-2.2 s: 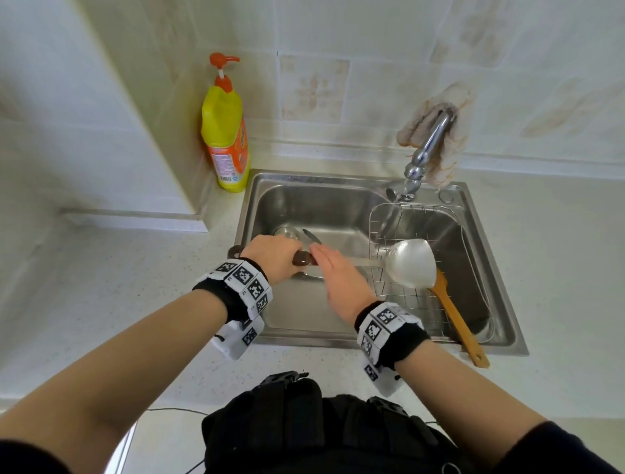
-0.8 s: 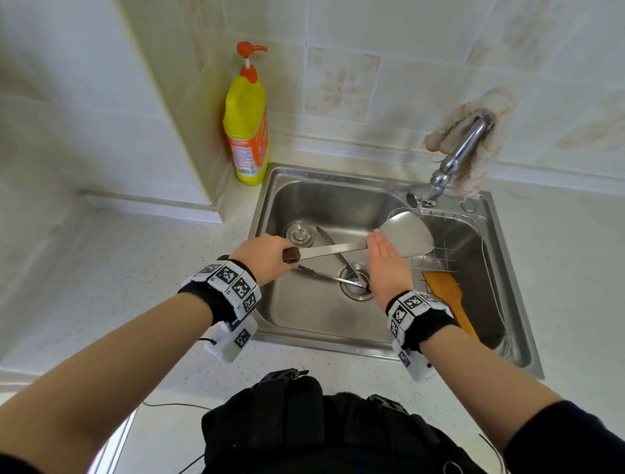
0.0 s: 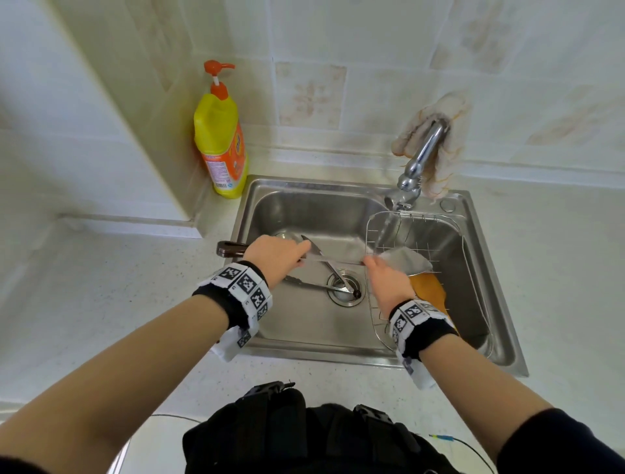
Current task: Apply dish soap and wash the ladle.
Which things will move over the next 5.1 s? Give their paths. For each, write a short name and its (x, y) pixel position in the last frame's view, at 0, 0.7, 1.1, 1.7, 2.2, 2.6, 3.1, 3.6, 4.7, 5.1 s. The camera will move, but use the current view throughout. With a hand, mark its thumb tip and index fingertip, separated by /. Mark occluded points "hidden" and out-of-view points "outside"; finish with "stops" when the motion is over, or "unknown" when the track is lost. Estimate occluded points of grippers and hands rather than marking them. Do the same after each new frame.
steel spatula-style ladle with dark brown handle: (327, 259) (299, 250) (302, 248) (301, 250) (293, 249) (287, 245) (288, 246) (302, 245) (310, 244) (307, 247)
left hand: (305, 253)/(302, 245) (310, 248)/(312, 240) (326, 252)/(312, 238) (330, 246)/(310, 240) (323, 240)/(304, 237) (320, 237)/(300, 235) (319, 242)/(306, 247) (320, 226)/(303, 256) (310, 224)/(306, 247) (311, 229)/(310, 253)
right hand: (377, 283)/(362, 258) (379, 271)/(381, 235) (363, 273)/(372, 236) (366, 274)/(373, 234) (367, 265)/(371, 218) (362, 261)/(362, 225) (352, 258)/(364, 247) (354, 230)/(365, 206) (362, 221)/(367, 201) (368, 213)/(374, 201)

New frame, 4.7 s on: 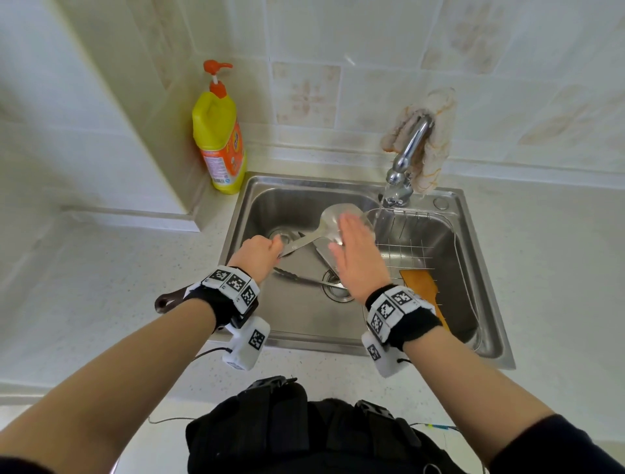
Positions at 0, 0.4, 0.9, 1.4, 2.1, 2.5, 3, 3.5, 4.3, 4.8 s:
steel spatula-style ladle with dark brown handle: (276, 254) (271, 258) (274, 252) (276, 255) (269, 259) (269, 260) (270, 250) (263, 253) (270, 243) (276, 245)
left hand: (278, 233)/(273, 256) (279, 238)/(273, 266) (287, 228)/(277, 260) (289, 231)/(281, 258) (282, 237)/(275, 263) (288, 235)/(278, 263) (287, 228)/(279, 253) (271, 235)/(272, 233) (283, 223)/(283, 237) (291, 225)/(283, 247)
right hand: (333, 238)/(346, 213) (343, 229)/(356, 213) (344, 219)/(350, 204) (328, 225)/(330, 201) (343, 227)/(351, 205) (322, 234)/(329, 213) (343, 211)/(339, 199) (336, 228)/(341, 218) (350, 215)/(355, 199) (327, 222)/(334, 199)

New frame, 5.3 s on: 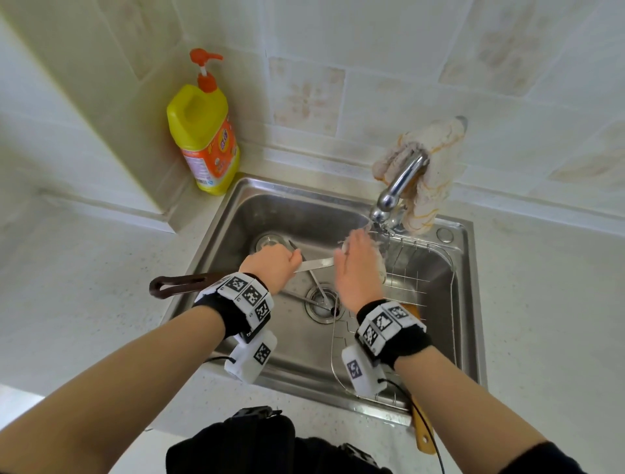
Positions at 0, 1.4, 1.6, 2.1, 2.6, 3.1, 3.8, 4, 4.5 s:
steel spatula-style ladle with dark brown handle: (275, 271) (284, 273) (282, 273) (288, 278) (286, 276) (278, 275) (268, 275) (258, 268) (275, 265)
left hand: (293, 250)/(290, 261) (304, 252)/(294, 274) (307, 253)/(297, 273) (308, 258)/(305, 265) (300, 256)/(291, 280) (289, 258)/(283, 284) (281, 257)/(286, 248) (265, 260)/(280, 234) (321, 261)/(308, 266)
right hand: (337, 247)/(341, 236) (364, 256)/(369, 241) (343, 257)/(344, 244) (350, 272)/(353, 258) (364, 250)/(377, 248) (360, 255)/(376, 241) (337, 273)/(342, 265) (332, 280)/(343, 272) (342, 290)/(352, 286)

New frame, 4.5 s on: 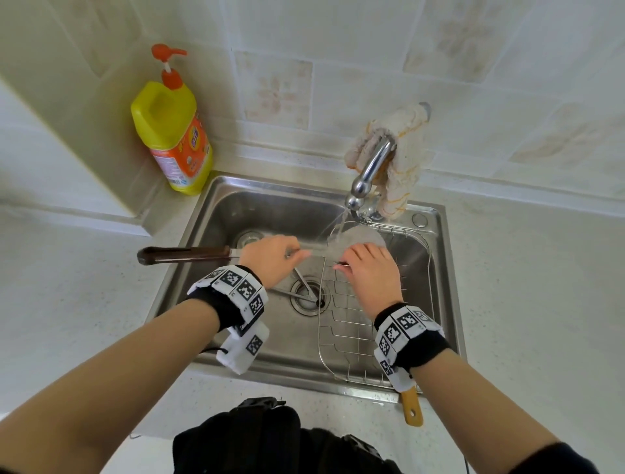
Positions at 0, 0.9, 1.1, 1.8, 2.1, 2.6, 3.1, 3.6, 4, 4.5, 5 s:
steel spatula-style ladle with dark brown handle: (266, 254) (263, 240) (266, 240) (266, 243) (282, 241) (321, 250) (313, 243) (323, 250) (312, 240) (329, 253) (383, 267)
left hand: (311, 247)/(299, 253) (316, 241)/(297, 247) (319, 241)/(300, 247) (318, 235)/(304, 235) (336, 241)/(323, 243) (374, 255)/(359, 259) (366, 245)/(353, 241) (373, 259)/(363, 254) (357, 247)/(348, 245) (350, 250)/(341, 257) (369, 268)/(364, 259)
right hand: (334, 274)/(344, 269) (339, 277)/(344, 231) (332, 277)/(342, 231) (353, 276)/(361, 233) (352, 279)/(359, 236) (383, 295)/(394, 251) (377, 290)/(390, 246) (430, 294)/(435, 268) (412, 273)/(406, 277) (426, 279)/(423, 280) (467, 313)/(463, 317)

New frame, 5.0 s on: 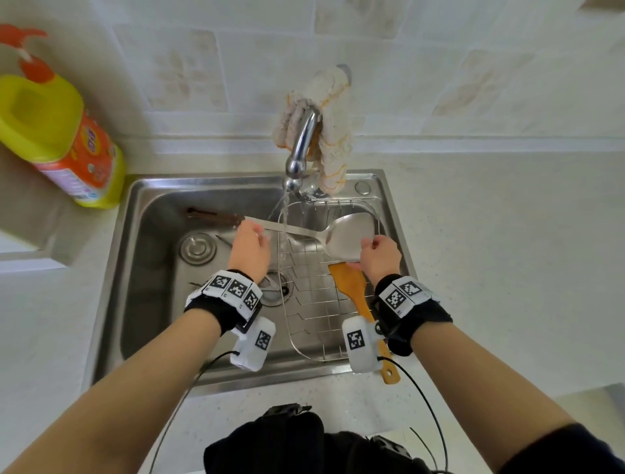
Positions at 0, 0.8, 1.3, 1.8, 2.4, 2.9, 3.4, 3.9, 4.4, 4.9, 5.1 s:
steel spatula-style ladle with dark brown handle: (279, 227) (221, 226) (199, 226) (254, 224) (224, 221) (215, 212) (217, 221) (221, 222) (251, 230) (297, 227) (302, 229)
left hand: (265, 233)/(258, 226) (244, 216)/(257, 219) (264, 226)/(270, 232) (229, 215)/(243, 214) (229, 219)/(231, 215) (184, 207)/(194, 206) (186, 212)/(202, 218) (209, 215)/(201, 213) (212, 218)/(225, 221) (235, 206)/(247, 208) (219, 203)/(229, 208)
right hand: (362, 239)/(362, 244) (321, 235)/(321, 240) (300, 225)/(300, 230) (350, 233)/(350, 236) (329, 230)/(330, 230) (316, 213)/(318, 215) (318, 220)/(320, 224) (326, 232)/(328, 232) (254, 235)/(245, 213) (290, 223)/(284, 217) (296, 225)/(288, 220)

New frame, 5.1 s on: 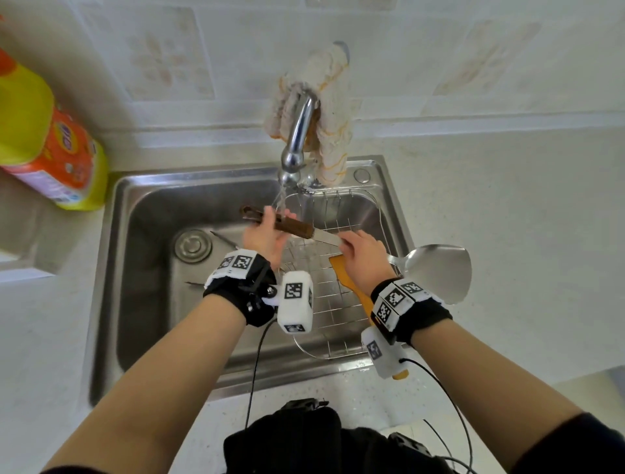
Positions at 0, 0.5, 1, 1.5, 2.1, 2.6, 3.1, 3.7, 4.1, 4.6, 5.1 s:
steel spatula-style ladle with dark brown handle: (349, 244) (312, 243) (307, 225) (269, 231) (286, 220) (281, 223) (265, 224) (244, 236) (275, 233) (274, 247) (252, 294)
left hand: (273, 210)/(282, 216) (183, 210)/(206, 204) (204, 194)/(217, 189) (159, 212)/(168, 211) (133, 198)/(165, 190) (218, 223)/(218, 200) (220, 227)/(216, 216) (197, 245)/(193, 238) (240, 235)/(232, 228) (237, 252)/(228, 245) (262, 290)/(259, 296)
right hand: (344, 241)/(336, 234) (304, 237)/(302, 241) (304, 218)/(308, 232) (261, 221)/(267, 232) (282, 208)/(287, 220) (276, 215)/(276, 227) (227, 237)/(222, 212) (300, 228)/(277, 194) (286, 252)/(283, 203) (324, 246)/(316, 221) (333, 272)/(323, 225)

